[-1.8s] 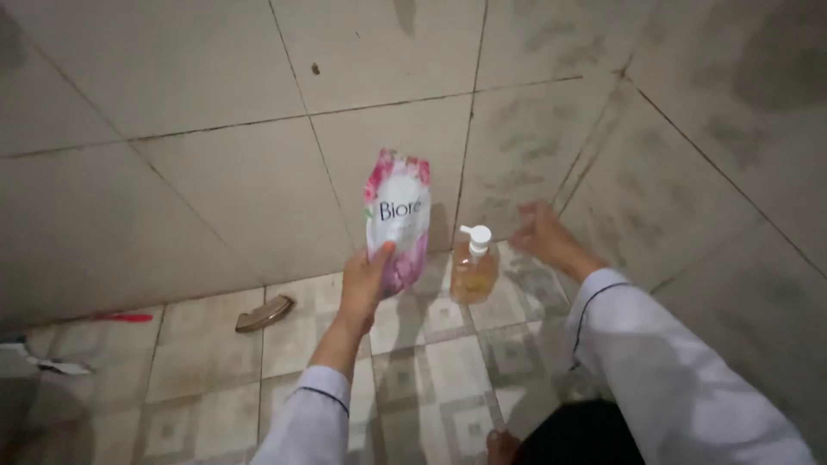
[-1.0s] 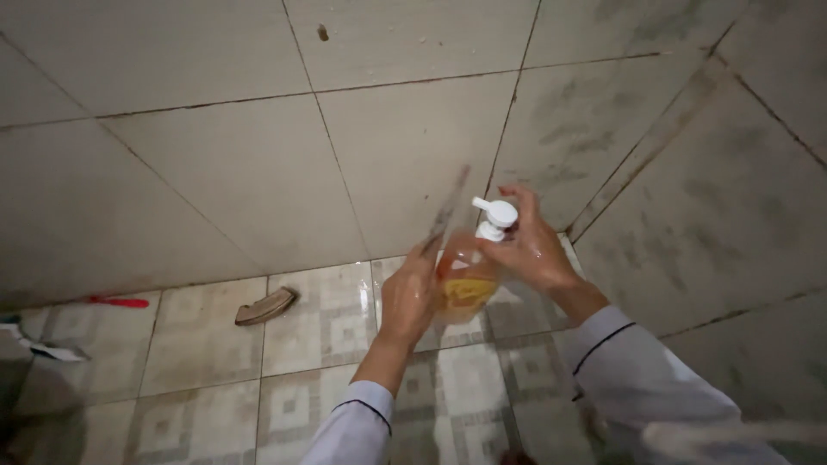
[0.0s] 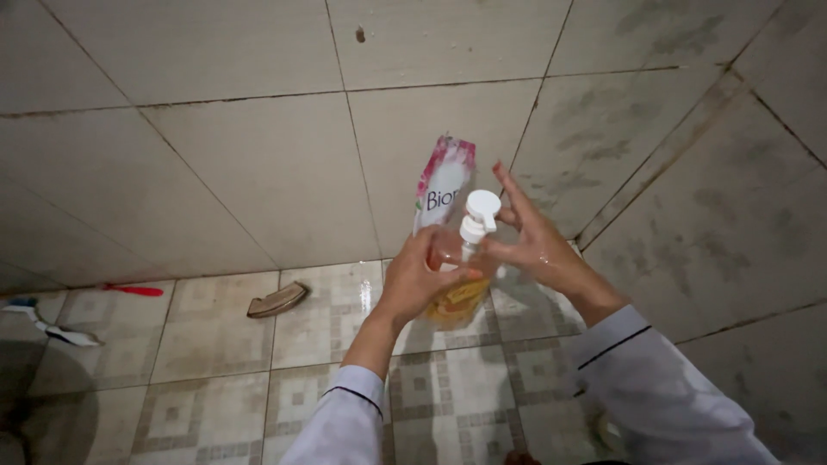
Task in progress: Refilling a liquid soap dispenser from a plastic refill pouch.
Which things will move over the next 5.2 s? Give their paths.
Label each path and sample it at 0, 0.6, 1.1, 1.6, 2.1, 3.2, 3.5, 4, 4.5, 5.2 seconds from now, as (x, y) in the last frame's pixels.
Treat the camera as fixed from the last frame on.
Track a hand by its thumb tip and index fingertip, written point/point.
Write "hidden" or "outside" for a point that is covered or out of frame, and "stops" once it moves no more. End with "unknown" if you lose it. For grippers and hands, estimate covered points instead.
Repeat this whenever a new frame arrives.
pink and white Bioré refill pouch: (441, 207) (439, 204) (437, 207) (438, 211) (427, 207) (439, 233) (455, 232) (459, 231) (462, 236) (574, 208)
clear orange soap bottle: (459, 284) (458, 281) (456, 280) (460, 283) (454, 267) (467, 280) (478, 282) (503, 282) (510, 291) (549, 329)
white pump head with tube: (478, 216) (483, 209) (480, 217) (482, 219) (469, 225) (599, 243) (652, 286) (641, 335) (599, 350) (633, 372)
left hand: (479, 277)/(445, 232) (478, 270)/(445, 230) (475, 275)/(442, 229) (469, 277)/(438, 231) (467, 271)/(437, 229) (474, 297)/(449, 254) (482, 302)/(473, 260) (509, 291)/(479, 257) (492, 290)/(470, 254) (580, 236)/(580, 213)
right hand: (479, 243)/(504, 161) (473, 242)/(512, 169) (455, 235)/(504, 157) (475, 249)/(516, 169) (462, 246)/(510, 174) (605, 239)/(623, 206) (665, 279)/(665, 267) (664, 334)/(648, 336) (617, 353)/(600, 358) (609, 273)/(600, 243)

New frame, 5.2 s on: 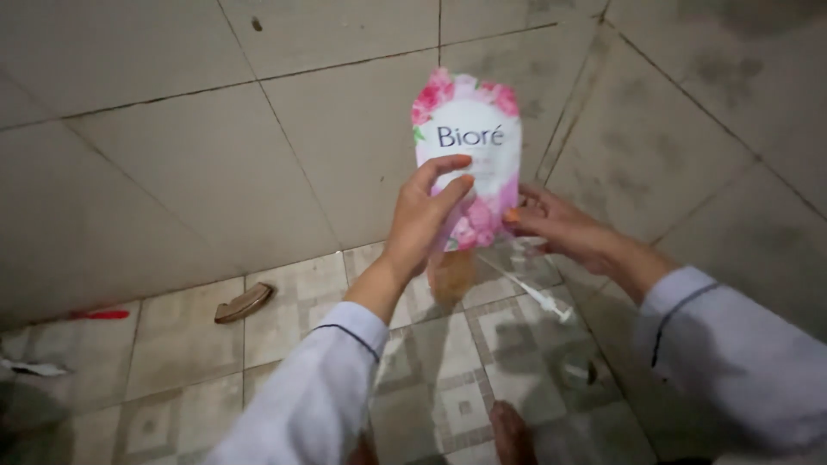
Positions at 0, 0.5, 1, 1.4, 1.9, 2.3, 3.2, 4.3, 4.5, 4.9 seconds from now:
pink and white Bioré refill pouch: (468, 161) (514, 170) (498, 163) (491, 165) (493, 182) (510, 195) (527, 208) (512, 212) (515, 214) (522, 215)
left hand: (468, 181)/(469, 162) (508, 229)/(504, 191) (506, 252)/(505, 237) (499, 241)/(503, 236) (513, 249)/(503, 228) (527, 253)/(532, 236) (539, 254)/(559, 240) (522, 249)/(532, 235) stops
right hand: (509, 216)/(505, 193) (550, 229)/(542, 223) (532, 238)/(525, 230) (527, 230)/(520, 232) (548, 231)/(544, 244) (564, 233)/(579, 243) (573, 239)/(574, 248) (547, 255)/(562, 267) (545, 254)/(541, 260) (551, 259)/(550, 262)

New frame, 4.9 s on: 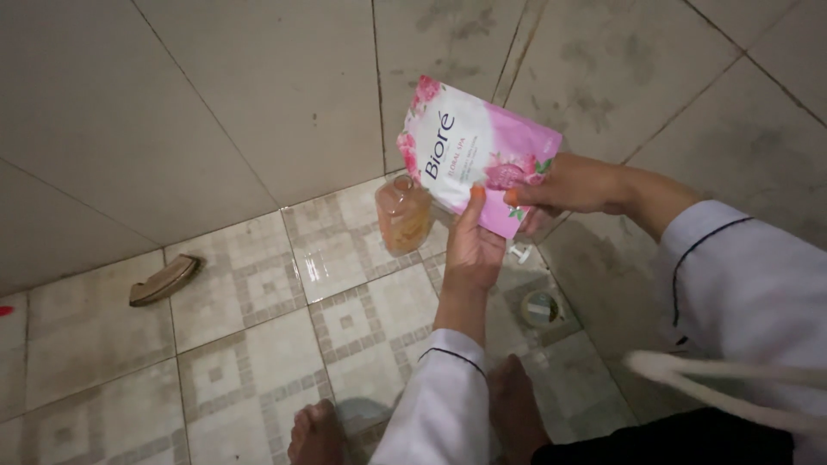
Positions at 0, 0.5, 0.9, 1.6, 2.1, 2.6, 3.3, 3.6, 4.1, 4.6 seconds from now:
pink and white Bioré refill pouch: (476, 154) (471, 163) (470, 159) (472, 162) (469, 166) (468, 167) (463, 168) (458, 170) (462, 171) (466, 173)
left hand: (473, 190)/(485, 176) (465, 194)/(478, 180) (461, 190)/(469, 173) (454, 188)/(462, 173) (449, 189)/(458, 175) (451, 187)/(462, 175) (443, 185)/(456, 172) (436, 188)/(458, 174) stops
right hand: (509, 199)/(509, 203) (506, 203)/(509, 212) (505, 200)/(501, 205) (506, 202)/(505, 209) (500, 203)/(501, 212) (499, 204)/(500, 217) (505, 205)/(509, 214) (499, 206)/(510, 221) (504, 210)/(528, 223) (510, 208)/(521, 221)

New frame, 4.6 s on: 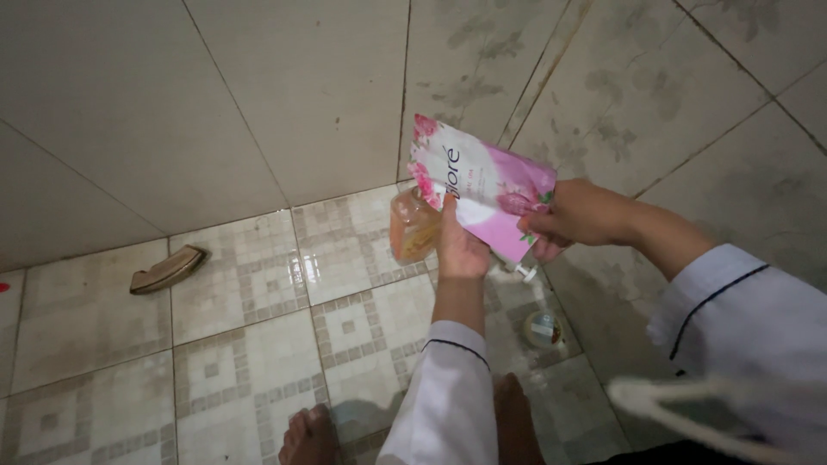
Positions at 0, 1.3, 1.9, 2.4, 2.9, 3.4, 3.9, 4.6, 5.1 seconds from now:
left hand: (447, 196)/(468, 184) (425, 201)/(454, 190) (482, 210)/(497, 201) (506, 214)/(515, 208) (495, 206)/(511, 201) (486, 206)/(501, 199) (478, 205)/(497, 197) (469, 198)/(485, 190) (460, 197)/(478, 188)

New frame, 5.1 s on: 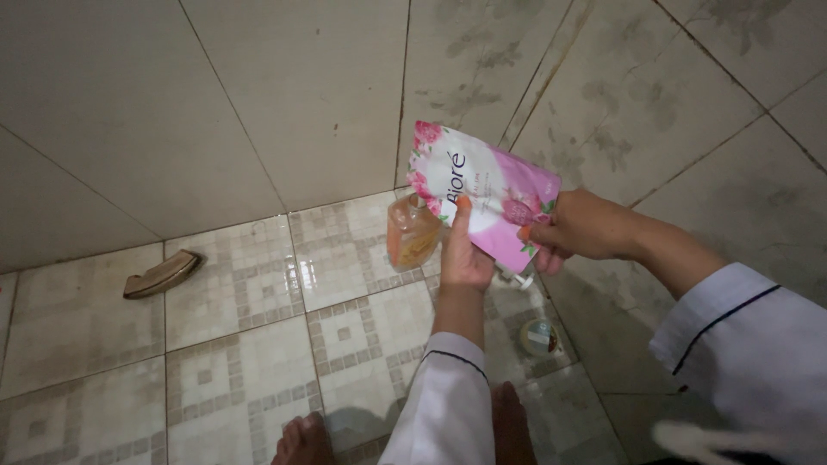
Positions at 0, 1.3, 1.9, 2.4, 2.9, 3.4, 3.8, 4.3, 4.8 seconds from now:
left hand: (461, 200)/(478, 192) (440, 193)/(456, 181) (434, 195)/(454, 181) (449, 200)/(469, 188) (454, 202)/(466, 192) (476, 211)/(474, 193) (475, 214)/(473, 197) stops
right hand: (520, 232)/(528, 245) (521, 239)/(530, 257) (518, 239)/(526, 260) (509, 231)/(518, 229) (522, 229)/(538, 234) (518, 206)/(529, 221) (511, 225)/(524, 193) (516, 219)/(554, 211) (507, 225)/(528, 217)

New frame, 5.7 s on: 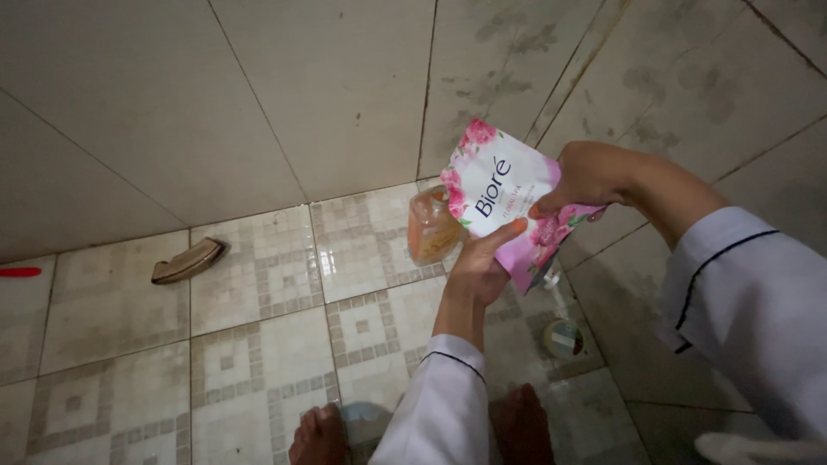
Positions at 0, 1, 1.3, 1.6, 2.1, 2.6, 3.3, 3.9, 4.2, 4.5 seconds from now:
left hand: (519, 226)/(514, 202) (517, 222)/(515, 206) (506, 216)/(513, 202) (510, 217)/(517, 203) (514, 221)/(521, 209) (415, 367)/(406, 345) (339, 431)/(330, 412) stops
right hand: (537, 213)/(559, 209) (526, 213)/(581, 207) (523, 208)/(579, 209) (532, 213)/(555, 196) (535, 211)/(563, 197) (532, 208)/(550, 196) (512, 198)/(539, 187) (510, 204)/(517, 181) (511, 205)/(522, 180) (510, 204)/(530, 183)

